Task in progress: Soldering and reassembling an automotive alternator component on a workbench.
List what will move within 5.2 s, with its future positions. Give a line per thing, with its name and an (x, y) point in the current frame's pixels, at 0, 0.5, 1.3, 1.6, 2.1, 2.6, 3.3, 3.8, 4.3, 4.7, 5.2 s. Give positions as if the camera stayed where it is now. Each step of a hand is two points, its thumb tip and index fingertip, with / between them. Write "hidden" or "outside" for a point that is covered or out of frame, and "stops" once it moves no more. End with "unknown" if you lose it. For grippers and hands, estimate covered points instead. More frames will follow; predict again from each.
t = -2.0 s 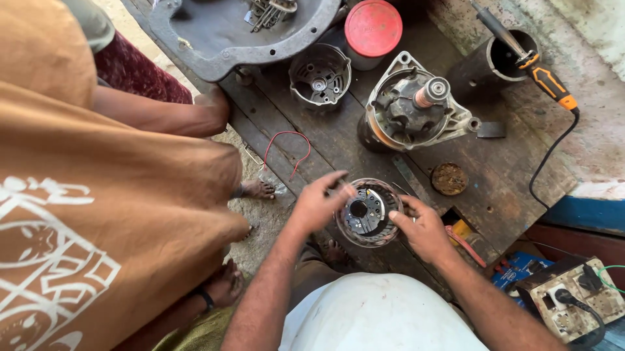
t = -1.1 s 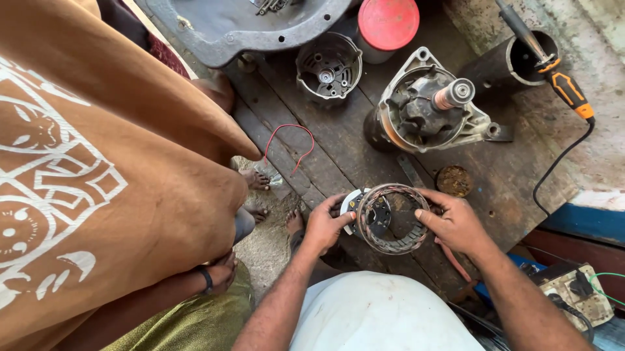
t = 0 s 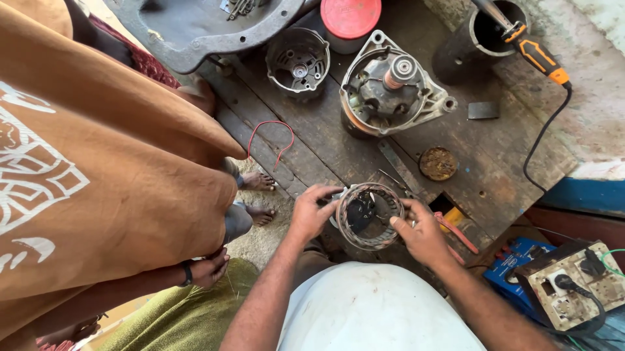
copper-wound stator ring: (370, 216) (366, 218) (364, 215) (362, 215) (357, 217) (357, 215) (358, 212) stops
round rectifier plate: (358, 209) (363, 214) (366, 216) (364, 216) (360, 219) (364, 218) stops
red-handled pliers: (441, 224) (441, 224) (441, 224) (441, 224) (441, 224) (444, 231) (470, 301) (457, 286) (470, 288) (480, 293) (501, 302)
left hand: (338, 204)/(338, 188) (345, 205)/(336, 198) (346, 215)/(342, 196) (344, 215)/(340, 194) (340, 214)/(335, 192) (340, 213)/(337, 190) (343, 210)/(339, 189) stops
right hand: (393, 221)/(394, 206) (386, 228)/(389, 215) (381, 228)/(387, 215) (377, 228)/(384, 217) (402, 227)/(407, 223) (430, 239)/(440, 229) (427, 276)/(395, 264) (413, 259)/(380, 246) (411, 254)/(381, 244) stops

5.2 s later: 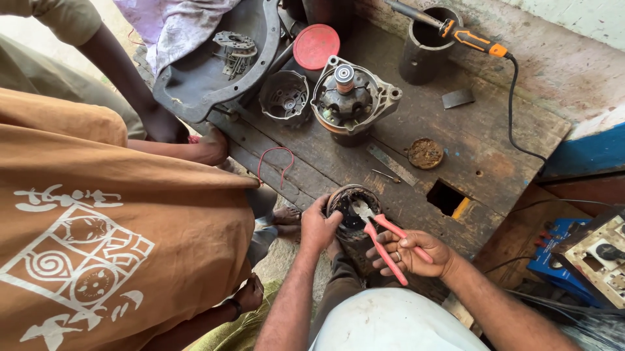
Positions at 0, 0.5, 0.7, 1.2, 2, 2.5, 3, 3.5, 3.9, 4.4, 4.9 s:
red-handled pliers: (381, 233) (380, 234) (380, 233) (379, 223) (393, 223) (389, 211) (364, 212) stops
left hand: (337, 213)/(332, 196) (336, 213)/(331, 196) (337, 213)/(331, 196) (336, 213)/(330, 196) (333, 212)/(327, 195) (332, 210)/(325, 194) (329, 208)/(328, 196) (327, 206)/(328, 199) stops
right hand: (402, 242)/(376, 239) (402, 241)/(381, 241) (402, 240)/(382, 240) (408, 230)/(385, 234) (430, 241)/(412, 245) (406, 234)/(409, 205) (381, 196)/(372, 194) (363, 199)/(368, 192) (361, 194)/(365, 182) (375, 182)/(365, 184) (376, 185)/(370, 185)

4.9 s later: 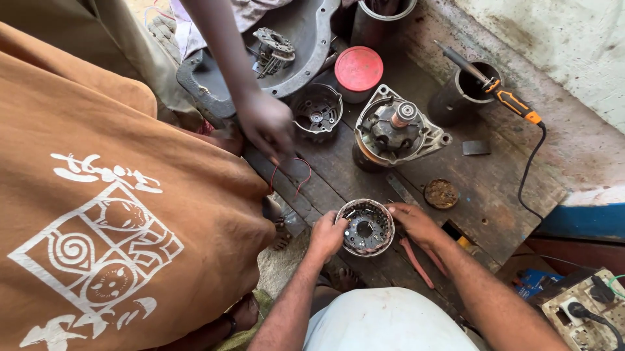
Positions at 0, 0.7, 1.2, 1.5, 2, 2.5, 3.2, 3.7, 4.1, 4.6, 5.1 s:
right hand: (390, 211)/(381, 209) (389, 202)/(378, 212) (383, 211)/(374, 210) (375, 222)/(371, 212) (375, 218)/(371, 211) (377, 216)/(373, 209) (378, 216)/(373, 209) (382, 216)/(377, 210) (373, 216)/(373, 193) (370, 213)/(372, 198) (372, 213)/(373, 198)

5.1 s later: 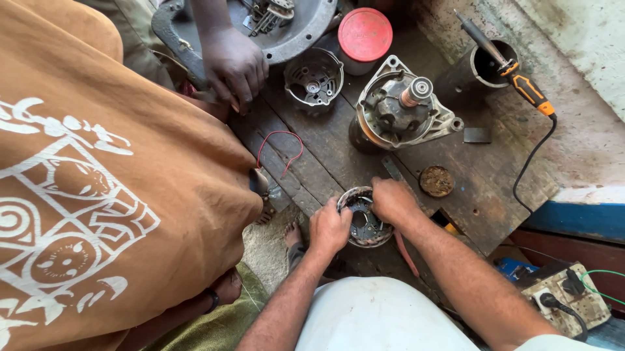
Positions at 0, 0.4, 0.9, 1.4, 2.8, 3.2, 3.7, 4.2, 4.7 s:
red-handled pliers: (401, 245) (401, 245) (404, 234) (433, 233) (400, 198) (395, 199) (388, 199) (450, 208) (429, 208)
right hand: (376, 206)/(378, 190) (377, 204)/(379, 186) (403, 267)/(418, 241) (444, 264)/(449, 253) (428, 192)/(415, 182) (416, 192)/(404, 190) (406, 188)/(400, 197) (497, 201)/(502, 198) (409, 233)/(412, 222)

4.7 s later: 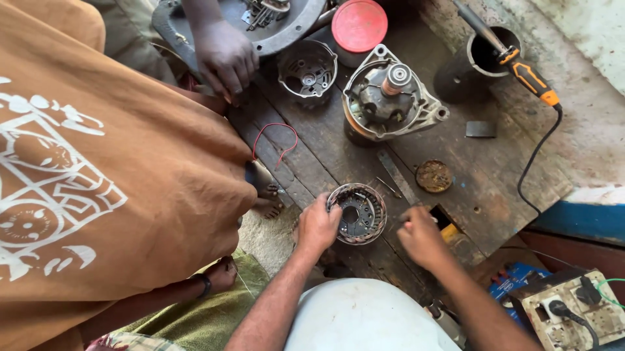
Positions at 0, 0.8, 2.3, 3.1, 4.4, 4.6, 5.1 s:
copper-wound stator ring: (356, 214) (356, 213) (368, 214) stops
round rectifier plate: (353, 214) (354, 213) (367, 217) stops
red-handled pliers: (413, 213) (402, 224) stops
left hand: (336, 205)/(330, 193) (337, 206)/(330, 193) (349, 219)/(336, 209) (349, 221)/(336, 211) (352, 221)/(336, 210) stops
right hand: (401, 229)/(404, 218) (388, 210)/(382, 204) (397, 216)/(390, 202) (403, 216)/(393, 207) (393, 217)/(391, 206) (394, 218)/(392, 208) (397, 220)/(396, 218)

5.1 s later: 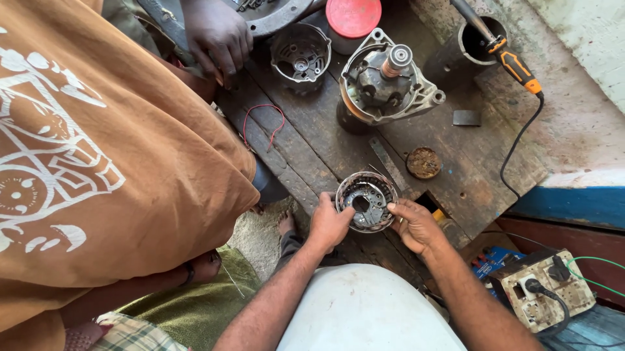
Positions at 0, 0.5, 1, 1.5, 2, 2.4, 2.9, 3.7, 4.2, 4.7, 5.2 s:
copper-wound stator ring: (367, 202) (369, 203) (370, 200) (374, 202) (377, 205) (376, 208) (376, 206) (359, 190) stops
round rectifier plate: (365, 206) (367, 206) (369, 204) (372, 205) (375, 206) (375, 207) (374, 205) (358, 194) stops
left hand: (349, 209)/(333, 197) (352, 212)/(334, 196) (355, 210)/(338, 198) (357, 209)/(341, 196) (364, 212)/(348, 196) (367, 216)/(348, 199) (365, 215)/(346, 197) (344, 201)/(330, 192) (343, 197)/(329, 189) stops
right hand: (390, 206)/(389, 205) (392, 207)/(388, 203) (394, 201)/(389, 199) (399, 204)/(393, 204) (393, 206)/(392, 205) (387, 208)/(390, 209) (388, 207)/(389, 204) (382, 183)/(379, 179) (384, 181)/(376, 178) (387, 178)/(376, 178) (382, 193)/(378, 185)

